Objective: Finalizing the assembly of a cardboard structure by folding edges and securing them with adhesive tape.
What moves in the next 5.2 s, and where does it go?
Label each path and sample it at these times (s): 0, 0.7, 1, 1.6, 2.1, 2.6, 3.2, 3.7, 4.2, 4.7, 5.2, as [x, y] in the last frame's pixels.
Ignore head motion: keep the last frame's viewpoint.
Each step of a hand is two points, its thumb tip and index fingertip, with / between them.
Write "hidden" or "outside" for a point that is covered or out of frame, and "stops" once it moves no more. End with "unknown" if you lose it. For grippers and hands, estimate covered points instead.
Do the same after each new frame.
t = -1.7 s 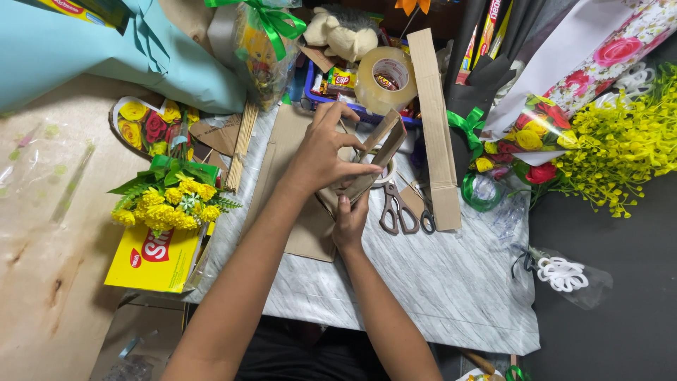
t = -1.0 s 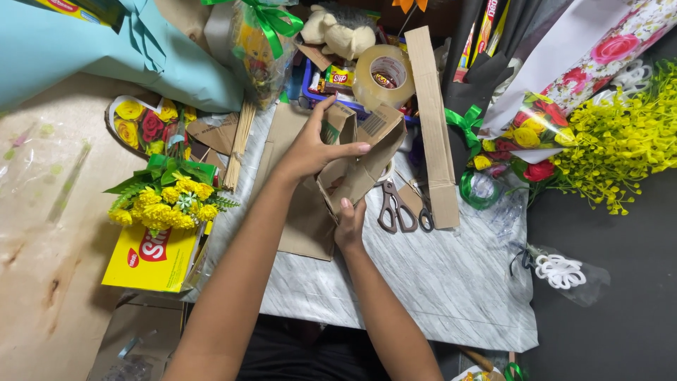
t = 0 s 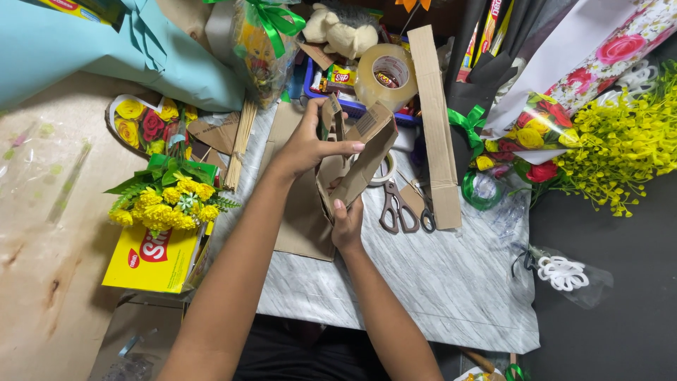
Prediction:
left hand: [363, 148]/[337, 105] [363, 136]/[354, 97] [374, 155]/[357, 100] [342, 163]/[357, 139] [346, 160]/[353, 147] [350, 163]/[354, 148] [346, 161]/[368, 105] [356, 164]/[366, 133] [346, 149]/[346, 137] [335, 151]/[338, 105] [330, 148]/[334, 85]

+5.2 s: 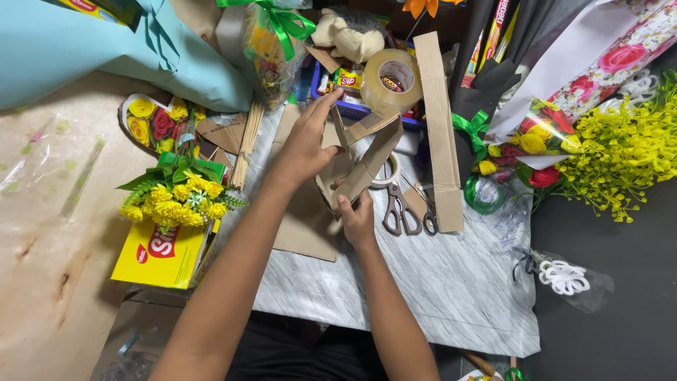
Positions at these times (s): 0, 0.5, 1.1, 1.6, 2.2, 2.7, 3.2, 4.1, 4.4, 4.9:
left hand: [337, 150]/[343, 88] [319, 120]/[337, 90] [310, 124]/[330, 92] [303, 111]/[321, 89] [308, 111]/[325, 91] [334, 142]/[296, 97] [327, 188]/[303, 152] [340, 204]/[316, 167] [340, 202]/[316, 168] [341, 212]/[325, 168]
right hand: [342, 197]/[341, 185] [341, 196]/[341, 184] [344, 195]/[343, 186] [346, 196]/[343, 187] [344, 196]/[341, 186] [347, 195]/[345, 187] [334, 199]/[364, 168] [349, 214]/[380, 176] [345, 201]/[370, 170] [348, 208]/[349, 190]

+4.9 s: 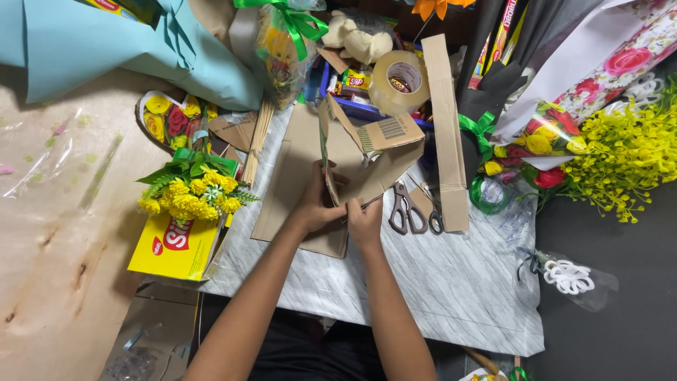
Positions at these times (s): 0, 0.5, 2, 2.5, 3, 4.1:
left hand: [352, 208]/[336, 165] [349, 203]/[343, 176] [351, 205]/[348, 180] stops
right hand: [356, 206]/[357, 189] [389, 187]/[416, 169] [400, 151]/[400, 119] [415, 133]/[419, 111] [412, 133]/[417, 118] [406, 135]/[409, 116]

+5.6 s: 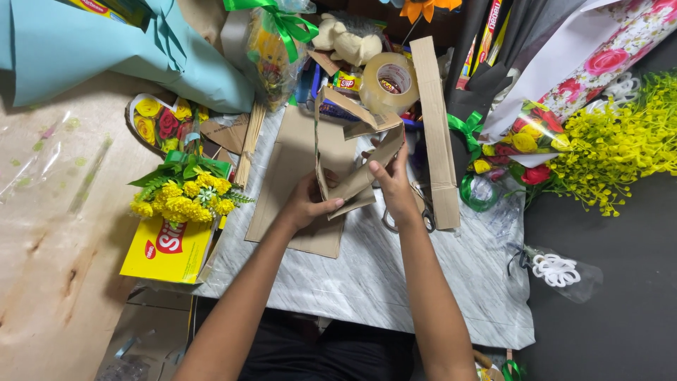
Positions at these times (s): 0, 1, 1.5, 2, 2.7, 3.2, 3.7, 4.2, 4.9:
left hand: [344, 201]/[335, 176] [351, 207]/[342, 175] [345, 203]/[342, 174] [349, 213]/[346, 174] [351, 208]/[348, 169] [349, 208]/[341, 165] [345, 208]/[337, 168] [347, 219]/[345, 179] [347, 218]/[344, 180]
right hand: [373, 162]/[400, 129] [353, 211]/[375, 176] [396, 188]/[364, 167] [385, 183]/[364, 168] [348, 198]/[348, 184] [344, 198]/[350, 184] [401, 174]/[418, 147] [404, 148]/[395, 129] [407, 139]/[396, 124]

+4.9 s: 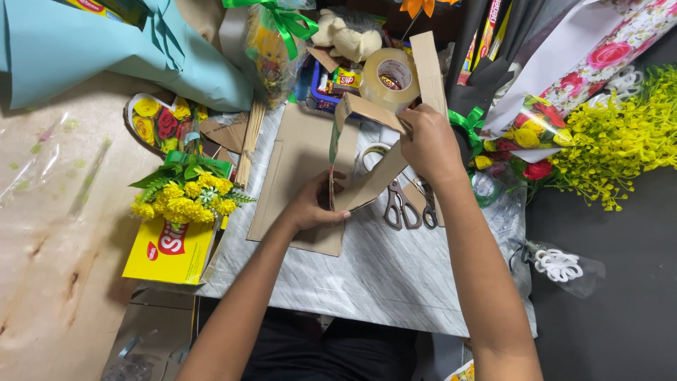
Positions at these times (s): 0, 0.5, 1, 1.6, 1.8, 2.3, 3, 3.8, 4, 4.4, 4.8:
folded brown cardboard strip frame: [366, 157] [364, 155] [366, 156] [366, 156] [365, 156] [365, 156] [354, 151] [349, 152] [342, 141] [344, 145] [344, 150]
left hand: [349, 217]/[344, 178] [348, 216]/[345, 179] [348, 218]/[344, 181] [346, 216]/[344, 181] [346, 216]/[344, 180] [347, 217]/[344, 181] [342, 207]/[338, 172] [342, 207]/[338, 172] [342, 197]/[334, 173] [346, 198]/[338, 172] [331, 186]/[325, 159]
right hand: [407, 137]/[397, 122] [411, 138]/[397, 126] [408, 128]/[407, 132] [416, 135]/[409, 135] [412, 135]/[405, 134] [414, 129]/[413, 128] [382, 142]/[377, 116] [363, 137]/[370, 113] [368, 140]/[399, 103] [339, 184]/[355, 152] [343, 187]/[351, 167]

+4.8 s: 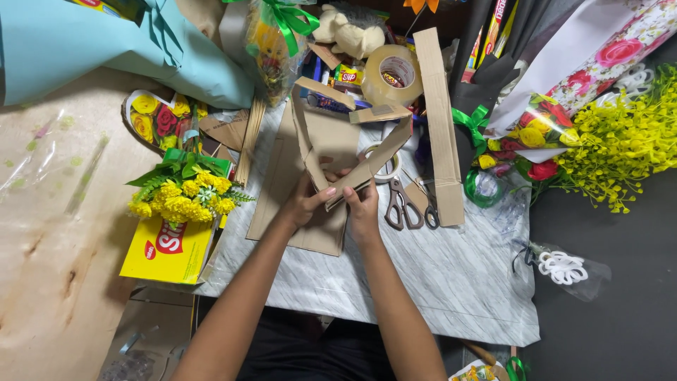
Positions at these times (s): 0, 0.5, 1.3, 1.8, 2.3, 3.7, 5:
folded brown cardboard strip frame: [346, 148] [343, 145] [358, 144] [356, 144] [364, 154] [353, 145] [343, 167]
left hand: [333, 185]/[327, 158] [334, 194]/[326, 166] [343, 196]/[337, 162] [342, 195]/[336, 160] [343, 199]/[335, 161] [349, 185]/[345, 186] [318, 177]/[301, 156]
right hand: [345, 186]/[353, 165] [342, 188]/[345, 175] [352, 192]/[348, 199] [341, 195]/[365, 167] [370, 191]/[389, 155] [351, 186]/[356, 169] [355, 124]/[354, 103]

